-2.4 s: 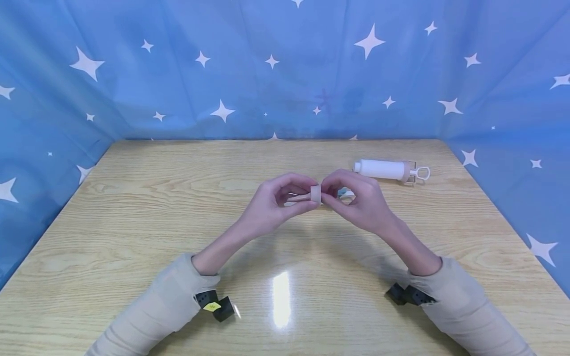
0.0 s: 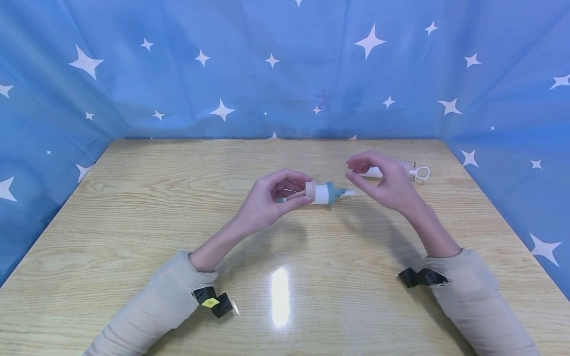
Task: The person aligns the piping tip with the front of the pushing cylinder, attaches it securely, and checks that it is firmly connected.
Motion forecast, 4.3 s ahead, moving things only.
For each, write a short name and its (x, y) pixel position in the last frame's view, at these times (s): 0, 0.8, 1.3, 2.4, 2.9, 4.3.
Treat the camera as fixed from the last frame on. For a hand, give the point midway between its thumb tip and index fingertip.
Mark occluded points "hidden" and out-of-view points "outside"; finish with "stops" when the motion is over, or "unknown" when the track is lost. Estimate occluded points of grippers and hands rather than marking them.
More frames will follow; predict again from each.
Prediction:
right hand: (356, 171) (369, 165) (376, 164) (390, 167) (396, 169) (394, 177)

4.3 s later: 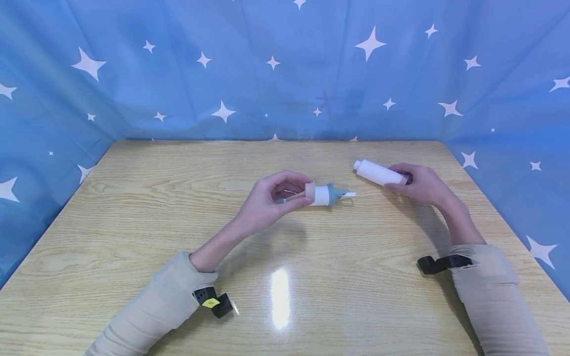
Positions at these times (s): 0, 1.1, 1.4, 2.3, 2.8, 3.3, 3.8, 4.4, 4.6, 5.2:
pink piping tip with screw collar: (305, 194) (296, 188) (293, 185) (285, 176) (285, 175) (288, 177) (289, 179) (290, 181) stops
white piping cylinder with pink plunger: (384, 176) (384, 163) (377, 162) (360, 169) (351, 176) (343, 183) stops
left hand: (316, 193) (307, 189) (304, 186) (295, 175) (294, 175) (298, 177) (300, 181) (301, 184) stops
right hand: (394, 178) (395, 166) (390, 165) (374, 172) (365, 181) (360, 189) stops

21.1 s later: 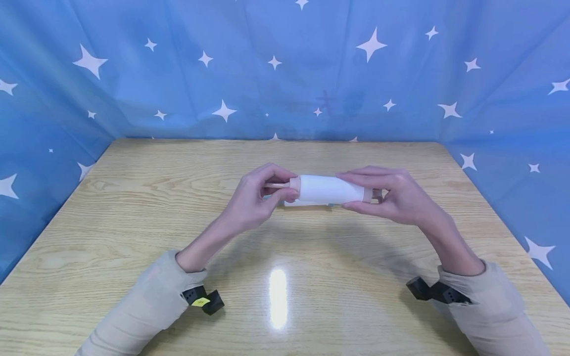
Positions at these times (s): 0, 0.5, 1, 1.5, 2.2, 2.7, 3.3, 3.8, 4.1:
pink piping tip with screw collar: (289, 185) (288, 182) (284, 178) (278, 171) (276, 167) (275, 162) (274, 162) (275, 167) (276, 168)
white piping cylinder with pink plunger: (336, 190) (334, 186) (329, 182) (322, 173) (316, 167) (312, 162) (309, 162) (307, 167) (307, 169)
left hand: (303, 189) (301, 185) (297, 180) (290, 173) (287, 165) (285, 161) (284, 160) (285, 166) (286, 167)
right hand: (349, 194) (348, 191) (354, 185) (362, 176) (353, 170) (349, 164) (346, 164) (342, 168) (342, 170)

